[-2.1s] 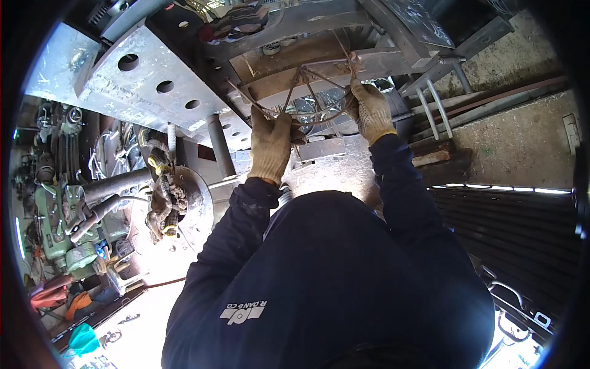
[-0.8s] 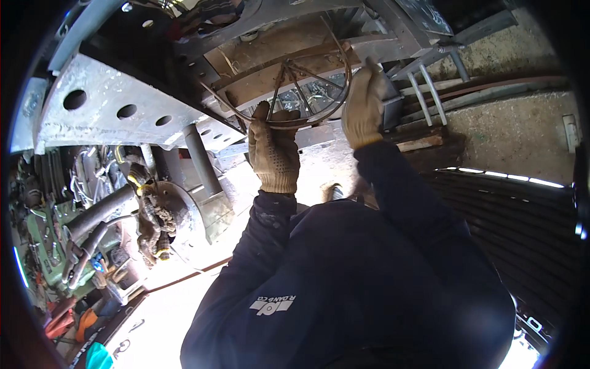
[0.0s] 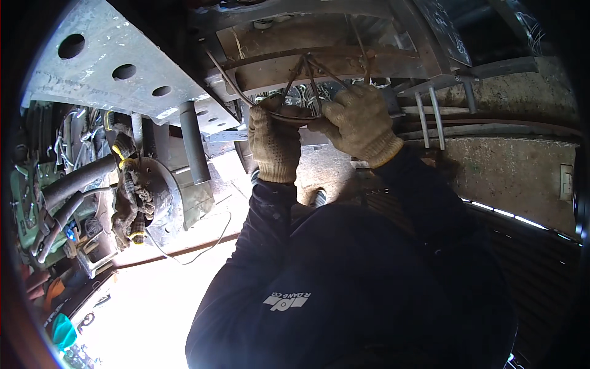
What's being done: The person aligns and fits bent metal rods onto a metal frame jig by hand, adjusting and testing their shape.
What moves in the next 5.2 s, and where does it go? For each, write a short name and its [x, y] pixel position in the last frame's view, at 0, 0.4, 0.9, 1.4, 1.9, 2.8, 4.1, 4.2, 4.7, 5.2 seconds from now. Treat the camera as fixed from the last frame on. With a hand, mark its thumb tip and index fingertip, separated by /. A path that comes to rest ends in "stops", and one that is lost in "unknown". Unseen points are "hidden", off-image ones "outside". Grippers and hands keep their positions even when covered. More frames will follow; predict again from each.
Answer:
curved metal rod: [300, 119] [296, 120] [296, 117] [293, 119] [282, 114] [305, 126] [427, 205] [410, 202] [321, 177] [303, 144]
left hand: [252, 114]/[277, 100] [255, 115]/[280, 101] [239, 100]/[270, 89] [243, 93]/[267, 94] [251, 95]/[274, 102] [257, 105]/[275, 104] [312, 125]/[274, 89] [295, 133]/[280, 113] [261, 134]/[267, 123] [251, 107]/[258, 99]
right hand: [315, 131]/[327, 109] [313, 133]/[329, 111] [309, 126]/[329, 110] [304, 111]/[321, 91] [219, 59]/[234, 49] [375, 92]/[363, 96] [449, 194]/[430, 184] [442, 192]/[422, 185] [381, 139]/[361, 141] [370, 114]/[348, 119]

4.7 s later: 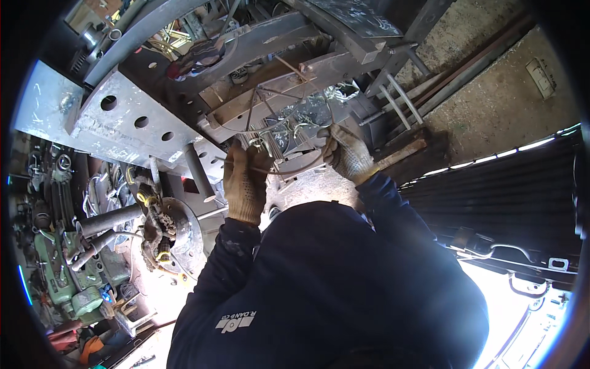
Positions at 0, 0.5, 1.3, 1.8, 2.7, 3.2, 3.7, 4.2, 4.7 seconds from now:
curved metal rod: [298, 171] [274, 150] [266, 139] [266, 136] [267, 136] [264, 131] [263, 131] [266, 137] [295, 159]
left hand: [239, 149]/[245, 143] [226, 131]/[234, 127] [212, 114]/[222, 117] [213, 110]/[220, 112] [211, 110]/[220, 109] [208, 103]/[215, 101] [206, 97]/[214, 93] [212, 113]/[220, 110] [206, 140]/[215, 125]
right hand: [336, 125]/[323, 134] [319, 110]/[306, 121] [307, 111]/[296, 120] [312, 106]/[299, 116] [310, 106]/[299, 115] [306, 106]/[296, 114] [294, 105]/[285, 114] [308, 109]/[298, 120] [331, 118]/[315, 123]

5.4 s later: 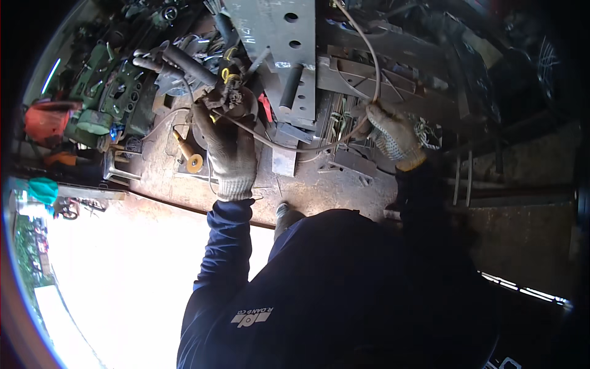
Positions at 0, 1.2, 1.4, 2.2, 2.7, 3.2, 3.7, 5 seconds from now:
curved metal rod: [312, 150] [255, 57] [230, 70] [252, 57] [253, 76] [220, 135] [148, 172] [203, 122]
left hand: [254, 121]/[218, 92] [208, 148]/[223, 149] [180, 152]/[206, 140] [198, 146]/[219, 133] [208, 162]/[221, 149] [206, 200]/[211, 191] [141, 176]/[156, 170] [200, 129]/[205, 132]
right hand: [370, 106]/[359, 109] [309, 104]/[308, 102] [327, 95]/[305, 109] [360, 93]/[334, 111] [337, 117]/[322, 126] [289, 155]/[278, 154] [187, 167]/[174, 161] [208, 146]/[212, 142]

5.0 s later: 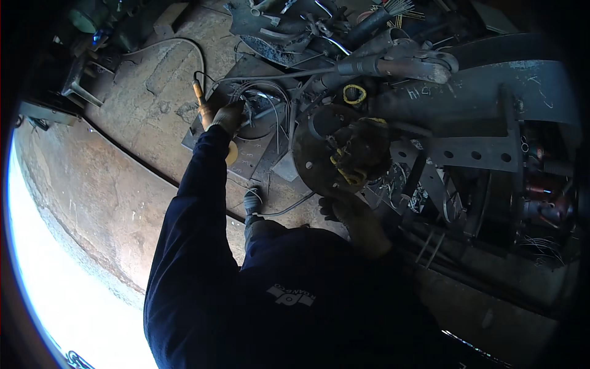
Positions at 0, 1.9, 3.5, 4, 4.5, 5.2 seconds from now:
long thin metal rod: hidden hidden [342, 170] [330, 178] [368, 215] [402, 254]
left hand: [240, 103]/[242, 108] [284, 240]/[274, 241] [456, 207]/[458, 199] [458, 208]/[461, 197] [451, 192]/[451, 184] [398, 258]/[391, 250]
right hand: [337, 206]/[328, 190] [386, 237]/[380, 233] [330, 176]/[328, 179] [321, 188]/[317, 190] [353, 254]/[347, 253] [383, 259]/[381, 257]

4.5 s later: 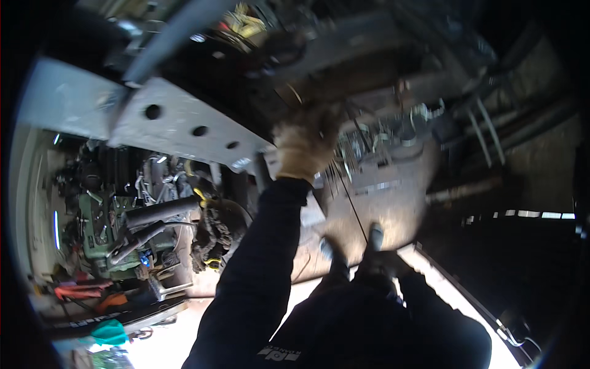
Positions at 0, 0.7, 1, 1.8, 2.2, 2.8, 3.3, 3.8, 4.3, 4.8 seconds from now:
long thin metal rod: [355, 210] [417, 218] [427, 214] [439, 134] [433, 136] [450, 158] [440, 169] [424, 139] [418, 137] [421, 154]
left hand: [333, 117]/[327, 109] [422, 222]/[411, 218] [372, 236]/[382, 233] [342, 151]/[331, 118] [343, 136]/[329, 106] [352, 142]/[337, 111] [336, 133]/[323, 109] [328, 104]/[309, 92] [328, 107]/[312, 97] [326, 107]/[312, 98]
right hand: [370, 262]/[368, 263] [382, 254]/[378, 254] [429, 224]/[422, 208] [443, 183]/[442, 172] [440, 187]/[441, 172] [450, 197]/[452, 181] [443, 196]/[444, 187] [426, 147]/[428, 143] [417, 147]/[416, 146] [427, 160]/[421, 153]

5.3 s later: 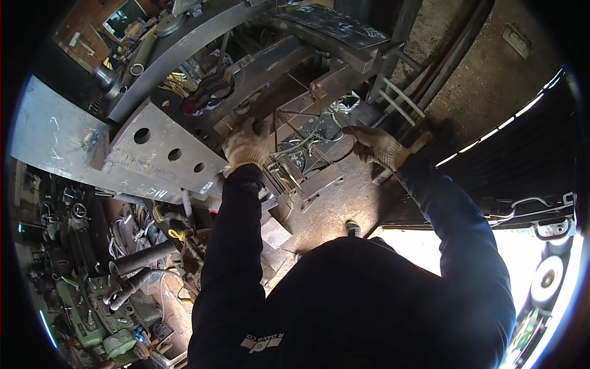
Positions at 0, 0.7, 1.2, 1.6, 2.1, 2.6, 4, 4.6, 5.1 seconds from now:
long thin metal rod: [343, 131] [326, 138] [332, 130] [324, 130] [328, 137] [327, 129] [325, 120] [332, 143] [338, 161]
left hand: [263, 122]/[251, 119] [270, 119]/[256, 116] [269, 122]/[255, 116] [271, 122]/[255, 118] [265, 123]/[253, 119] [268, 126]/[256, 121] [269, 125]/[260, 121] [276, 123]/[271, 123] [268, 129]/[263, 129]
right hand: [355, 133]/[346, 134] [330, 139]/[318, 138] [326, 132]/[324, 138] [326, 131]/[319, 133] [323, 137]/[317, 124] [330, 121]/[320, 124] [323, 114]/[312, 119] [317, 120]/[304, 126] [335, 115]/[316, 119]

